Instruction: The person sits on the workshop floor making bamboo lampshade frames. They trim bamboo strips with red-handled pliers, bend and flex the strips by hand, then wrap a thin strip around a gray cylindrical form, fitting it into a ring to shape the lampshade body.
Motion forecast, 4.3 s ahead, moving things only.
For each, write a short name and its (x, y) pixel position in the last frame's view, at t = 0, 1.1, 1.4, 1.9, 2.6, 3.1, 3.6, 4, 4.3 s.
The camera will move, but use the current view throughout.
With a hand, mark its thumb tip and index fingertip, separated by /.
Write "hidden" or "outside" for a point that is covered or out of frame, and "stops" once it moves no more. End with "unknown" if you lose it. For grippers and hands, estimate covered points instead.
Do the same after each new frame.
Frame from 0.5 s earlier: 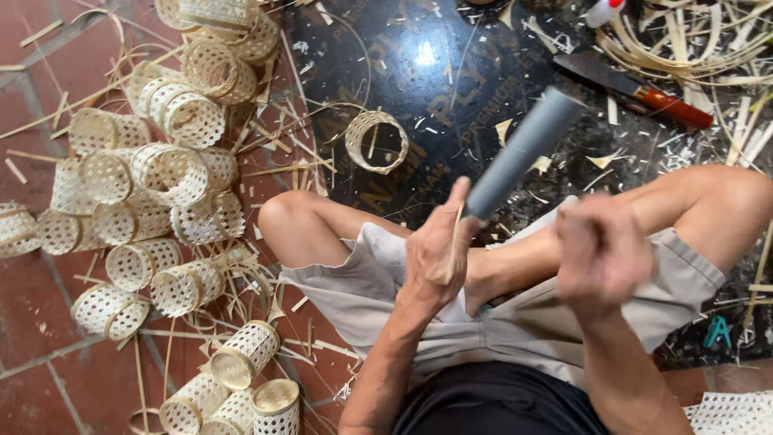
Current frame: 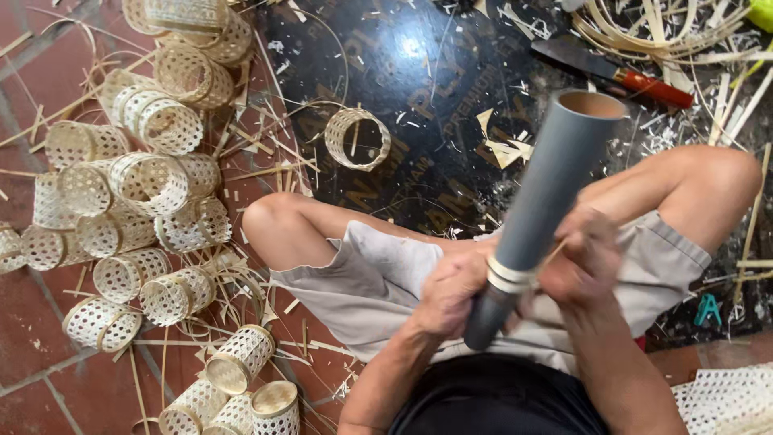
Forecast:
gray plastic pipe: (539, 217) (534, 186) (522, 254) (493, 290) (475, 331) (444, 225) (440, 205) (429, 203) (203, 183)
thin bamboo strip: (508, 277) (496, 227) (495, 296) (477, 324) (474, 376) (472, 277) (628, 127) hidden hidden
left hand: (473, 257)/(524, 268) (487, 240)/(485, 197) (484, 267)/(519, 250) (473, 284)/(484, 279) (392, 283)/(387, 301) (426, 225)/(465, 230) (427, 202)/(456, 202) (411, 206)/(442, 197) (217, 216)/(252, 176)
right hand: (574, 235)/(550, 234) (516, 226)/(514, 234) (529, 307)/(488, 264) (511, 349)/(497, 329) (505, 393)/(477, 384) (506, 276)/(499, 247) (627, 139)/(625, 148) (509, 185)/(512, 176) (508, 183)/(516, 177)

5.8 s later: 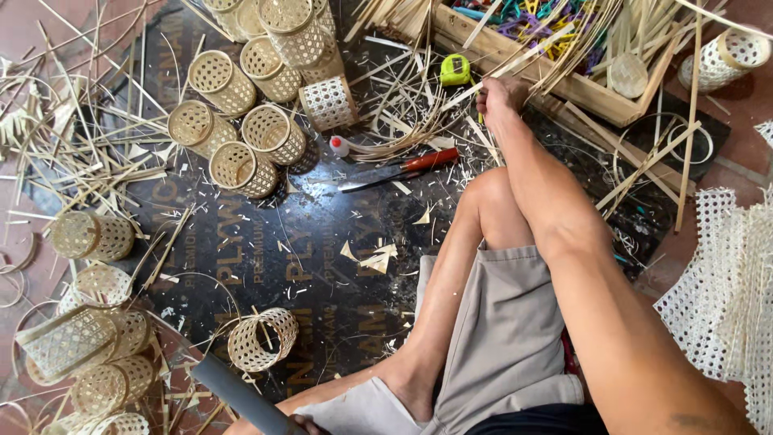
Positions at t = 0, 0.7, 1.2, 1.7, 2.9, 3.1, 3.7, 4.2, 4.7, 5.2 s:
gray plastic pipe: (251, 404) (281, 385) (358, 287) (354, 282) (347, 317) (353, 345) (326, 274) (339, 296) (405, 337) (342, 279)
thin bamboo strip: (483, 111) (446, 158) (462, 251) (456, 275) (401, 333) (392, 362) (349, 340) (388, 313) (404, 400) (344, 313)
left hand: (218, 427)/(223, 383) (298, 391)/(294, 353) (357, 318)/(363, 288) (345, 319)/(382, 305) (341, 372)/(387, 345) (353, 388)/(401, 366) (341, 318)/(306, 307) (340, 346)/(348, 323) (388, 372)/(442, 389) (354, 321)/(321, 299)
right hand: (482, 66)/(486, 74) (430, 179)/(426, 185) (426, 274)/(419, 267) (426, 287)/(420, 282) (398, 243)/(399, 256) (340, 279)/(327, 296) (360, 286)/(369, 278) (438, 280)/(436, 288) (352, 343)/(359, 362) (351, 316)/(356, 314)

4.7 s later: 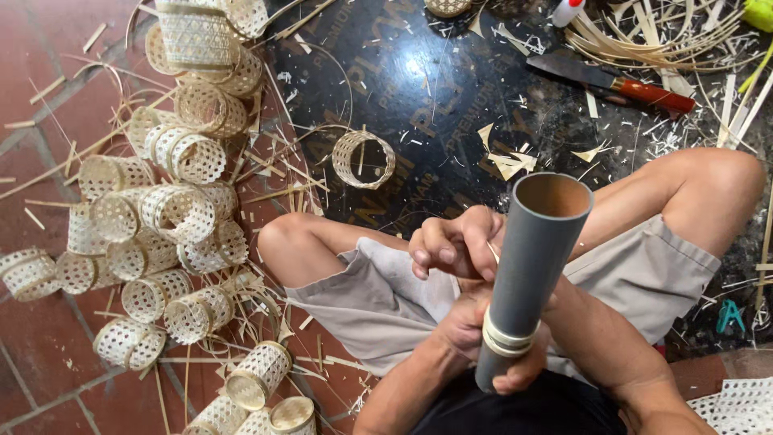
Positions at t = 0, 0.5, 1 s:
gray plastic pipe: (527, 280) (486, 180) (528, 266)
thin bamboo strip: (507, 336) (466, 212) (502, 291)
left hand: (486, 296)/(533, 347) (463, 225)/(454, 184) (485, 280)/(511, 296)
right hand: (510, 258)/(497, 278) (475, 221)/(477, 222) (513, 295)/(501, 233)

